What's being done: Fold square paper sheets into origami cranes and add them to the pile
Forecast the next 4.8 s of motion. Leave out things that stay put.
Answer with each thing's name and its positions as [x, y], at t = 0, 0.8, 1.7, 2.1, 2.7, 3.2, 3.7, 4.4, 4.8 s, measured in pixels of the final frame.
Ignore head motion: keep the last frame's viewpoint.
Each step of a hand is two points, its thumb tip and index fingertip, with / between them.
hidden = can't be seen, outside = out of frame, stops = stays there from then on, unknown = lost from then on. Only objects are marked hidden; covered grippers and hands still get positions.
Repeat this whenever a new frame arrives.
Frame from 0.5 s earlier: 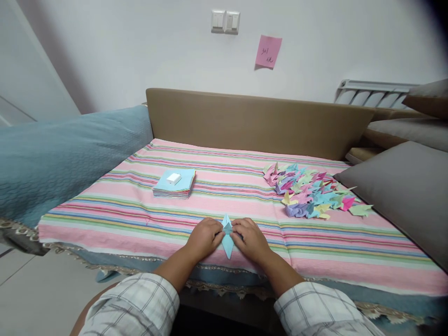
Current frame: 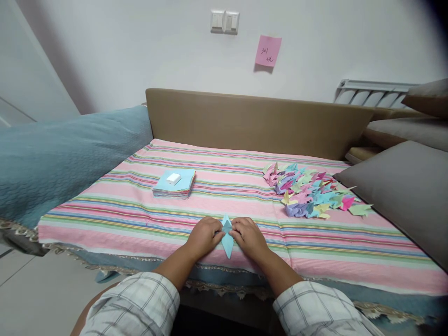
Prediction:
left hand: [224, 233]/[221, 235] [224, 230]/[221, 233] [224, 229]/[220, 233] [223, 229]/[220, 223] [224, 229]/[226, 219] [223, 230]/[223, 218] [223, 230]/[222, 224] [234, 235]/[224, 221] [238, 241]/[228, 226]
right hand: [230, 232]/[230, 232] [231, 230]/[232, 233] [231, 228]/[233, 233] [232, 228]/[231, 227] [232, 226]/[230, 226] [231, 228]/[230, 227] [233, 228]/[230, 222] [232, 225]/[232, 225] [233, 221]/[237, 230]

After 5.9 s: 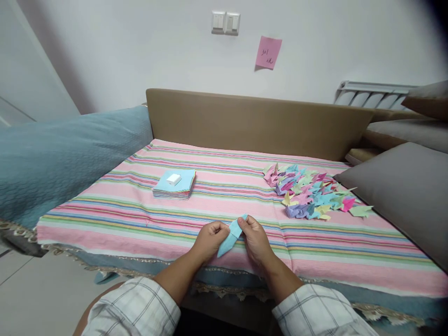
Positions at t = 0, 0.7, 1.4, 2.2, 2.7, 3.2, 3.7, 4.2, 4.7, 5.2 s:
light blue origami crane: [232, 236] [233, 225] [228, 234] [227, 238] [227, 233] [227, 228] stops
left hand: [231, 229]/[227, 232] [234, 232]/[231, 232] [227, 225]/[218, 225] [220, 241]/[227, 237] [224, 238]/[224, 238] [223, 233]/[221, 238] [221, 233]/[220, 229] [223, 233]/[222, 233] [224, 233]/[226, 231] [223, 233]/[226, 226]
right hand: [239, 218]/[239, 226] [242, 219]/[238, 222] [232, 227]/[235, 226] [236, 238]/[229, 238] [235, 243]/[228, 237] [231, 232]/[231, 237] [233, 231]/[234, 236] [232, 232]/[226, 226] stops

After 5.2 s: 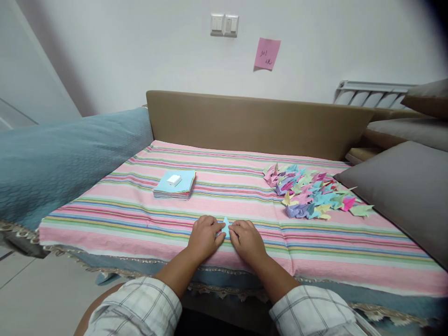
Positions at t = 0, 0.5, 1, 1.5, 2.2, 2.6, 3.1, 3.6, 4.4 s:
left hand: [223, 233]/[226, 226] [223, 234]/[224, 222] [222, 235]/[224, 226] [231, 231]/[224, 218] [229, 229]/[223, 220] [231, 227]/[222, 223] [231, 232]/[229, 224] [233, 232]/[228, 227] [231, 229]/[229, 230]
right hand: [231, 231]/[227, 230] [231, 231]/[228, 227] [232, 232]/[229, 223] [232, 230]/[234, 222] [234, 228]/[235, 227] [231, 229]/[230, 230] [236, 225]/[233, 228] stops

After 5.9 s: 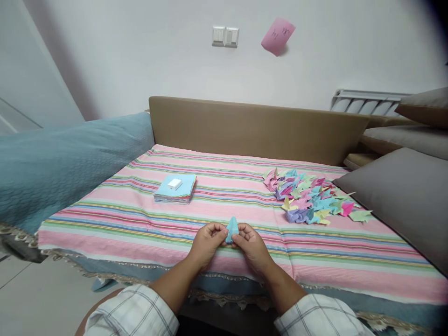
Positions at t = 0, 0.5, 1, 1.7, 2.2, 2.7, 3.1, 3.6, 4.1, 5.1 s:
light blue origami crane: [232, 231] [232, 230] [226, 232] [228, 234] [226, 234] [230, 238] [230, 240] [228, 238] [224, 234] [229, 239]
left hand: [231, 230]/[226, 234] [230, 231]/[224, 235] [229, 230]/[226, 234] [231, 232]/[226, 239] [231, 230]/[229, 233] [236, 237]/[231, 240] [239, 241]/[229, 245] [236, 239]/[234, 241] [232, 234]/[229, 235] [234, 240]/[239, 242]
right hand: [233, 236]/[234, 232] [231, 235]/[235, 234] [232, 235]/[234, 232] [233, 234]/[236, 238] [233, 232]/[235, 238] [235, 231]/[236, 237] [233, 232]/[235, 239] [236, 229]/[234, 234] [226, 241]/[233, 248] [237, 233]/[235, 233]

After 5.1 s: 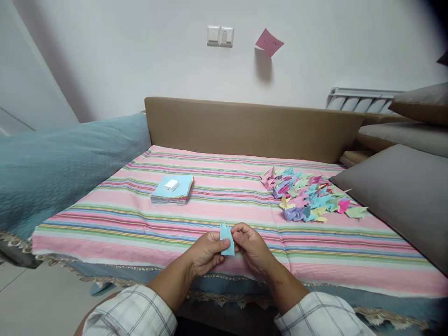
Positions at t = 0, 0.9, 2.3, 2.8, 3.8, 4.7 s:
left hand: [232, 240]/[237, 242] [233, 249]/[236, 252] [233, 249]/[231, 253] [234, 245]/[230, 249] [232, 237]/[231, 238] [229, 233]/[227, 235]
right hand: [235, 233]/[233, 234] [235, 237]/[234, 239] [235, 240]/[230, 234] [235, 240]/[232, 241] [234, 237]/[234, 238] [226, 242]/[229, 238]

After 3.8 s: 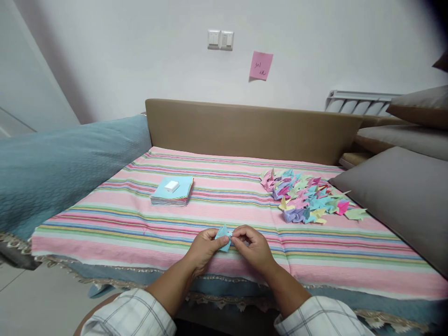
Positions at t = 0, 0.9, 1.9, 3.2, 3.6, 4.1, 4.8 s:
light blue origami crane: [224, 239] [221, 236] [220, 239] [230, 227] stops
left hand: [231, 238]/[230, 239] [228, 234]/[227, 236] [226, 234]/[224, 235] [230, 236]/[224, 230] stops
right hand: [233, 238]/[233, 239] [225, 244]/[229, 239] [222, 248]/[226, 251] [232, 234]/[233, 237] [229, 235]/[231, 239] [229, 236]/[237, 245] [231, 235]/[236, 242]

